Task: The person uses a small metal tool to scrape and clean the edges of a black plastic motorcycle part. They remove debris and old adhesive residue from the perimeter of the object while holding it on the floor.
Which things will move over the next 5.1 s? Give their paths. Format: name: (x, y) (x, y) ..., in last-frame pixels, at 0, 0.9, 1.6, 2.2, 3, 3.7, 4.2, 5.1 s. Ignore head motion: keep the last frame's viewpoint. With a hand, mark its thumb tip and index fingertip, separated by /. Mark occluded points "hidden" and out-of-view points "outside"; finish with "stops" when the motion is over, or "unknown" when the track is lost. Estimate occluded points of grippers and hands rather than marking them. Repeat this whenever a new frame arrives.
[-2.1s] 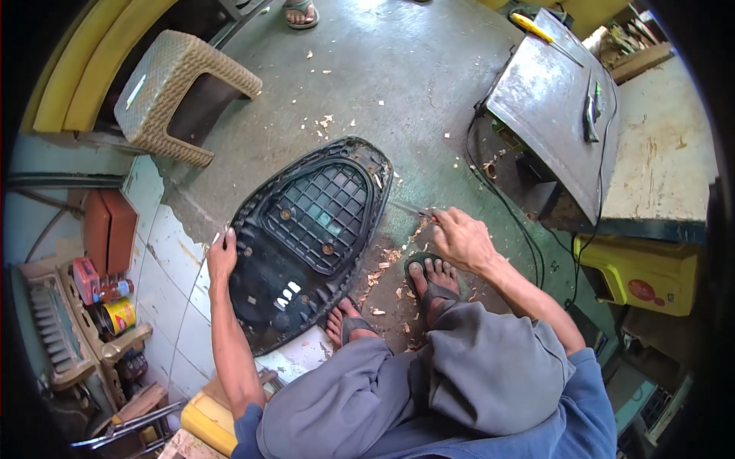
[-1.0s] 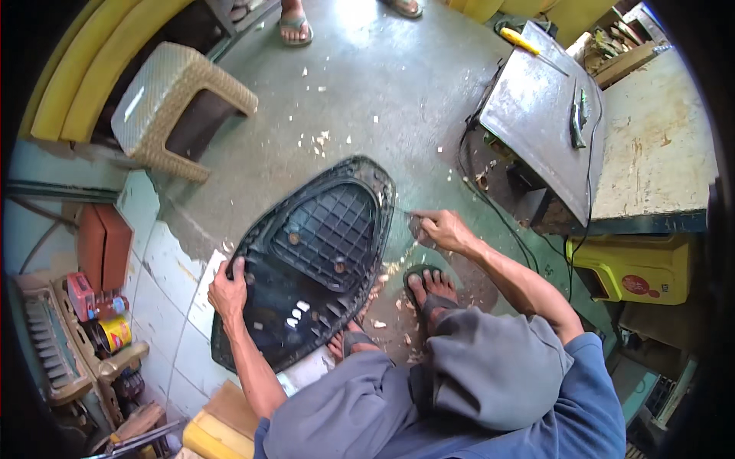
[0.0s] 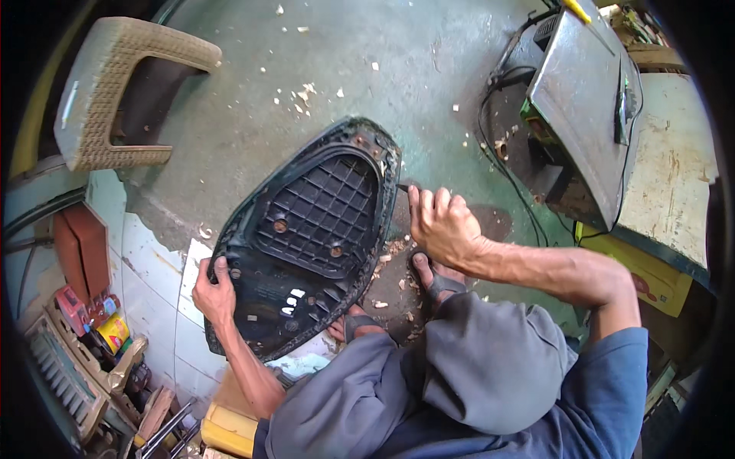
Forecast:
black plastic motorcycle seat base: (303, 241) (291, 232) (302, 240) (301, 242) (303, 245) (302, 245) (298, 245) (296, 232)
small metal scraping tool: (405, 188) (395, 168) (434, 187) (406, 201) (412, 206) (415, 225) stops
left hand: (221, 256)/(211, 258) (219, 236)/(211, 236) (227, 240)/(210, 243) (230, 243)/(212, 244) (234, 246)/(215, 249) (231, 243)/(212, 245) (233, 235)/(211, 237) (226, 224)/(203, 224)
right hand: (426, 219)/(421, 186) (419, 185)/(405, 168) (447, 215)/(439, 199) (418, 224)/(415, 206) (428, 223)/(433, 217) (434, 244)/(434, 230) (423, 259)/(422, 232) (427, 248)/(415, 232)

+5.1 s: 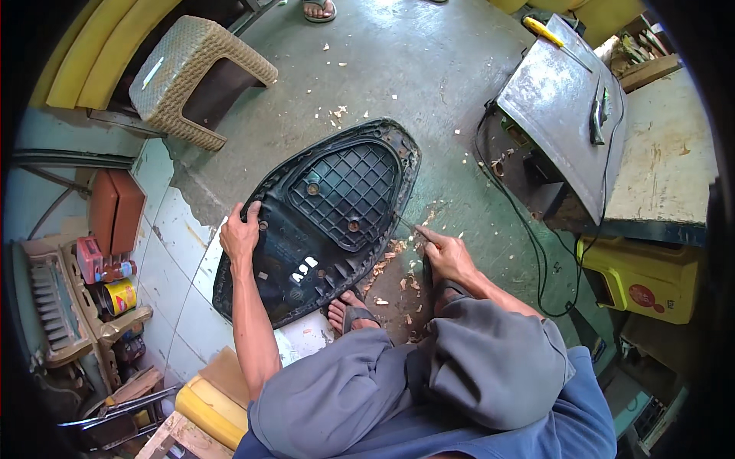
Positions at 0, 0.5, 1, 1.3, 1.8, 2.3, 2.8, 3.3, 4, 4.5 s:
small metal scraping tool: (413, 226) (401, 224) (404, 225) (407, 225) (400, 226) (399, 229) (391, 236) (398, 241) (385, 244) (405, 223)
right hand: (425, 243)/(416, 229) (414, 251)/(417, 240) (418, 243)/(416, 227) (429, 241)/(412, 224) (408, 246)/(419, 234) (425, 246)/(405, 227) (409, 258)/(400, 240) (427, 258)/(411, 244) (415, 263)/(391, 243) (427, 240)/(413, 220)

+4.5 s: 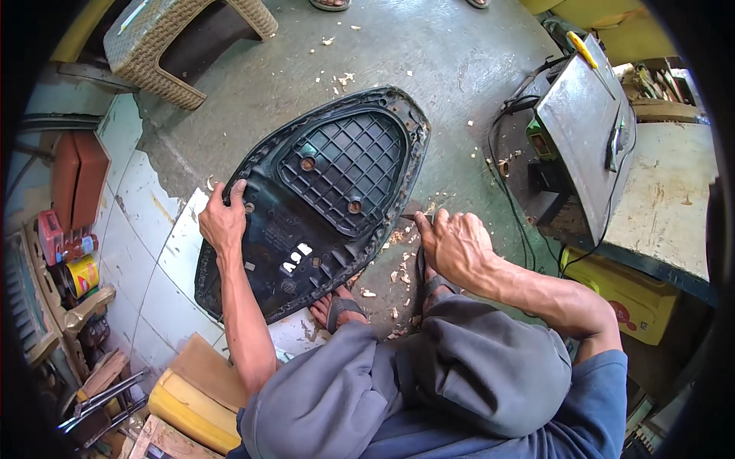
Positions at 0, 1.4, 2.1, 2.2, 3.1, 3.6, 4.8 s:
black plastic motorcycle seat base: (310, 204) (306, 202) (307, 205) (307, 205) (308, 204) (313, 203) (280, 212)
small metal scraping tool: (411, 217) (407, 198) (429, 175) (429, 172) (443, 156) (442, 152) (422, 184)
left hand: (243, 179)/(219, 183) (243, 178)/(220, 180) (240, 183)/(219, 184) (240, 184)/(220, 185) (241, 182)/(218, 185) (243, 180)/(221, 181) (287, 214)/(255, 191)
right hand: (434, 239)/(420, 214) (422, 226)/(422, 201) (453, 200)/(444, 178) (447, 191)/(447, 176) (459, 177)/(452, 165) (452, 159)/(448, 151) (449, 193)/(435, 183)

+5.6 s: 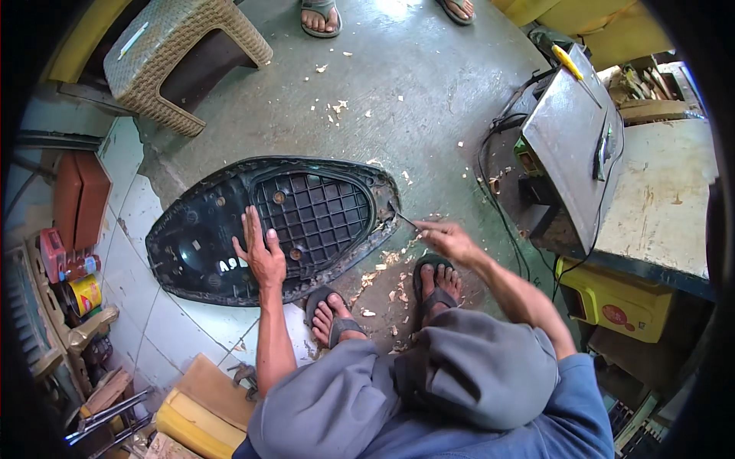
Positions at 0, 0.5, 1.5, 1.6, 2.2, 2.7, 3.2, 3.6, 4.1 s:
small metal scraping tool: (410, 223) (402, 212) (407, 199) (402, 199) (405, 210) (415, 209) (411, 212) (417, 213) (419, 210)
left hand: (271, 229)/(250, 208) (267, 227)/(248, 204) (265, 219)/(249, 194) stops
right hand: (423, 234)/(411, 222) (419, 234)/(424, 227) (431, 219)/(418, 195) (418, 224)/(420, 211) (417, 233)/(407, 208) (436, 231)/(423, 209) (432, 239)/(421, 213) (435, 242)/(425, 216) (433, 237)/(425, 211)

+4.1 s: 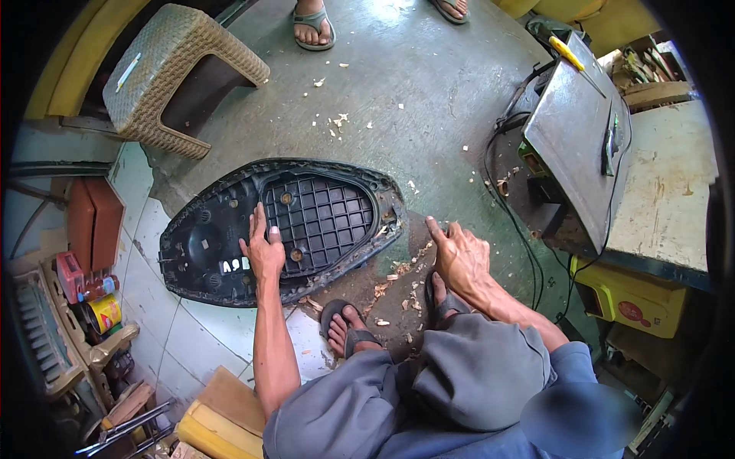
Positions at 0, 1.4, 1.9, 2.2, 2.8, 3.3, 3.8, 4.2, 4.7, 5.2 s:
black plastic motorcycle seat base: (280, 231) (278, 219) (282, 223) (275, 219) (271, 232) (269, 242) (268, 243) (304, 256) (326, 204) (322, 197)
small metal scraping tool: (426, 218) (409, 225) (415, 235) (420, 233) (409, 224) (430, 287) (388, 203) (433, 265) (422, 224) (413, 220)
left hand: (274, 231)/(259, 203) (269, 217)/(257, 192) (304, 170)/(264, 160) (304, 164)/(265, 155) unknown
right hand: (441, 244)/(432, 219) (412, 230)/(411, 229) (410, 240)/(420, 250) (415, 237)/(422, 243) (401, 223)/(411, 237) (430, 290)/(446, 296) (382, 204)/(389, 211) (438, 268)/(439, 277) (434, 245)/(435, 227) (433, 242)/(424, 222)

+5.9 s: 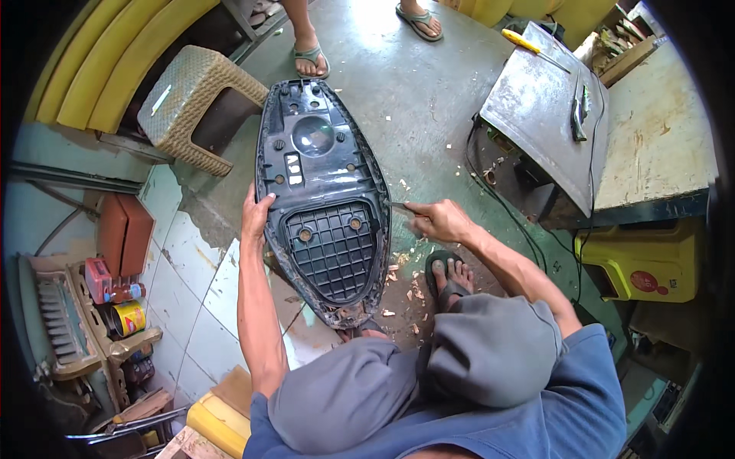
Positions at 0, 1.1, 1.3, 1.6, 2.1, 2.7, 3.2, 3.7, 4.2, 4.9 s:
left hand: (272, 199)/(267, 174) (270, 203)/(261, 176) (272, 205)/(266, 180) (269, 199)/(267, 182) (270, 197)/(272, 187) (277, 212)/(277, 197) (280, 209)/(269, 184) (275, 203)/(272, 184) (276, 205)/(267, 183) (275, 204)/(266, 180)
right hand: (416, 223)/(407, 202) (418, 221)/(411, 204) (418, 235)/(408, 213) (426, 226)/(414, 209) (413, 224)/(405, 213) (420, 232)/(409, 216) (420, 231)/(423, 216) (427, 230)/(415, 212) (413, 241)/(399, 213) (411, 234)/(398, 208)

